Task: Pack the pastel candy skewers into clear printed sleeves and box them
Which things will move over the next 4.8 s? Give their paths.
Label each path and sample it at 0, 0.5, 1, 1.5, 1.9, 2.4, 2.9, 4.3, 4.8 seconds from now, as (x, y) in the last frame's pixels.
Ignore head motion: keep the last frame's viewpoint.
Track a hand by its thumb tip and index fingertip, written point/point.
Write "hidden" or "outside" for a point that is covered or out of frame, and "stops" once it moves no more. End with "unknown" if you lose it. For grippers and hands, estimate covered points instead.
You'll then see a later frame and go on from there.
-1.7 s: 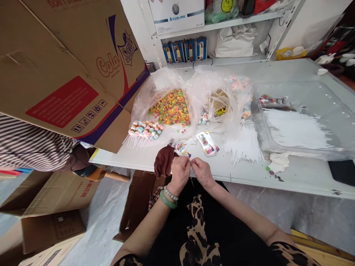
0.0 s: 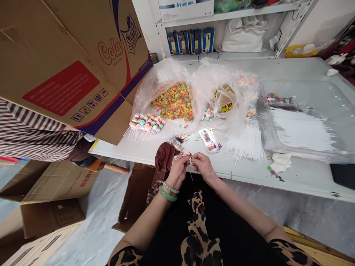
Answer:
pastel candy skewer: (183, 150) (184, 149) (183, 149) (184, 149) (187, 150) (181, 152) (179, 153) (174, 155) (185, 157)
clear printed sleeve: (179, 146) (181, 144) (180, 145) (182, 144) (185, 146) (178, 148) (175, 149) (170, 153) (186, 152)
left hand: (192, 157)/(188, 157) (192, 156)/(189, 156) (191, 154)/(189, 158) (188, 152)/(189, 155) (193, 156)/(189, 162) (189, 155)/(186, 155) (187, 155)/(188, 159) (180, 160)/(185, 156) (185, 163)/(185, 170)

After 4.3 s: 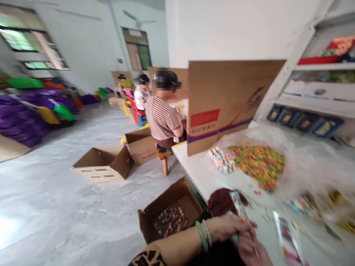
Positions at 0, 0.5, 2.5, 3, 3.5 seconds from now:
pastel candy skewer: (242, 213) (249, 225) hidden hidden (221, 247)
clear printed sleeve: (239, 206) (252, 221) hidden hidden hidden
left hand: (250, 226)/(254, 226) (246, 233)/(240, 241) unknown

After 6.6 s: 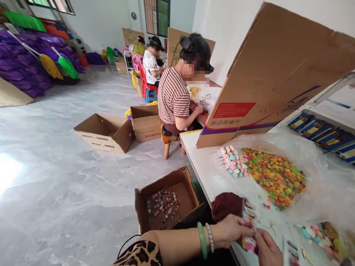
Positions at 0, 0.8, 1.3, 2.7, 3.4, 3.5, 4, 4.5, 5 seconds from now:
pastel candy skewer: (250, 238) (237, 173) (235, 170) (263, 219) (267, 220) (268, 220) (275, 218) (270, 232) (257, 232)
clear printed sleeve: (248, 224) (222, 181) (218, 179) (236, 173) (245, 167) (246, 166) (267, 189) (258, 197) (250, 203)
clear printed sleeve: (291, 253) (291, 253) (291, 253) (291, 253) (291, 253) (291, 253) (291, 253) (288, 253) (280, 235)
left hand: (258, 233)/(255, 233) (229, 185)/(225, 185) (225, 183)/(221, 185) (240, 181)/(235, 174) unknown

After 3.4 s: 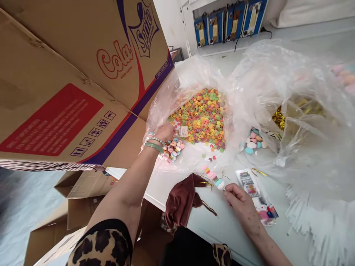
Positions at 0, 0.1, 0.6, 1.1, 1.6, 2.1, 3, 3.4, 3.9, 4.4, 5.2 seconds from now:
pastel candy skewer: (215, 180) (216, 179) (208, 185) (204, 217) (204, 215) (206, 210) (200, 213) (207, 207) (209, 208) (212, 207) (219, 217)
clear printed sleeve: (179, 138) (181, 135) (187, 161) (189, 174) (190, 185) (191, 195) (179, 208) (193, 211) (194, 206) (186, 213) (187, 200)
clear printed sleeve: (252, 191) (252, 191) (252, 191) (240, 198) (224, 193) stops
right hand: (224, 192)/(227, 198) (225, 191)/(228, 198) (221, 202)/(220, 206) (220, 234)/(218, 235) (217, 230)/(215, 233) (214, 223)/(215, 230) (207, 229)/(205, 227) (212, 226)/(216, 228) (214, 227)/(216, 226) (215, 227)/(216, 223) (231, 245)/(235, 251)

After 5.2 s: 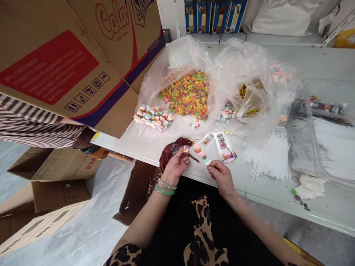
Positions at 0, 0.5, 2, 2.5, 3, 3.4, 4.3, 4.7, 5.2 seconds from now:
pastel candy skewer: (202, 154) (200, 156) (202, 155) (200, 156) (200, 157) (198, 159) (196, 159) (196, 162) (184, 160)
clear printed sleeve: (179, 149) (181, 149) (179, 150) (177, 149) (177, 149) (175, 149) (177, 146) (183, 151) (165, 151)
left hand: (185, 146)/(185, 150) (186, 146)/(187, 150) (187, 148)/(186, 150) (185, 146)/(183, 150) (186, 147)/(185, 150) (184, 147)/(182, 150) (188, 152)/(188, 151) (190, 154)/(193, 154) (171, 151)/(177, 157)
right hand: (209, 167)/(211, 170) (209, 168)/(208, 171) (214, 166)/(210, 166) (215, 168)/(210, 168) (214, 168)/(211, 168) (214, 171)/(208, 171) (206, 171)/(207, 174) (200, 170)/(204, 173) unknown

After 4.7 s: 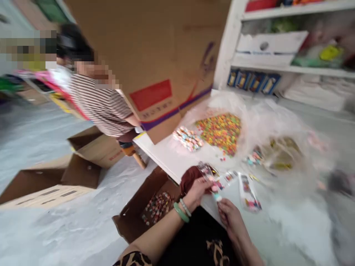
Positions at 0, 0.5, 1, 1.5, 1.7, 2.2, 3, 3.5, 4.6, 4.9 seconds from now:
pastel candy skewer: (215, 191) (205, 184) (195, 177) (193, 178) (192, 179) (196, 175) (196, 179) (196, 174) (197, 178) (196, 178)
clear printed sleeve: (207, 174) (191, 169) (183, 168) (177, 168) (179, 170) (182, 164) (185, 165) (193, 168) (192, 171) (192, 172)
left hand: (215, 180)/(215, 181) (198, 171)/(200, 178) (193, 170)/(195, 177) (187, 170)/(192, 172) (190, 171)/(192, 177) (187, 163)/(191, 163) (193, 168)/(197, 170) (195, 171)/(198, 173) (197, 173)/(198, 173) (198, 173)/(199, 177)

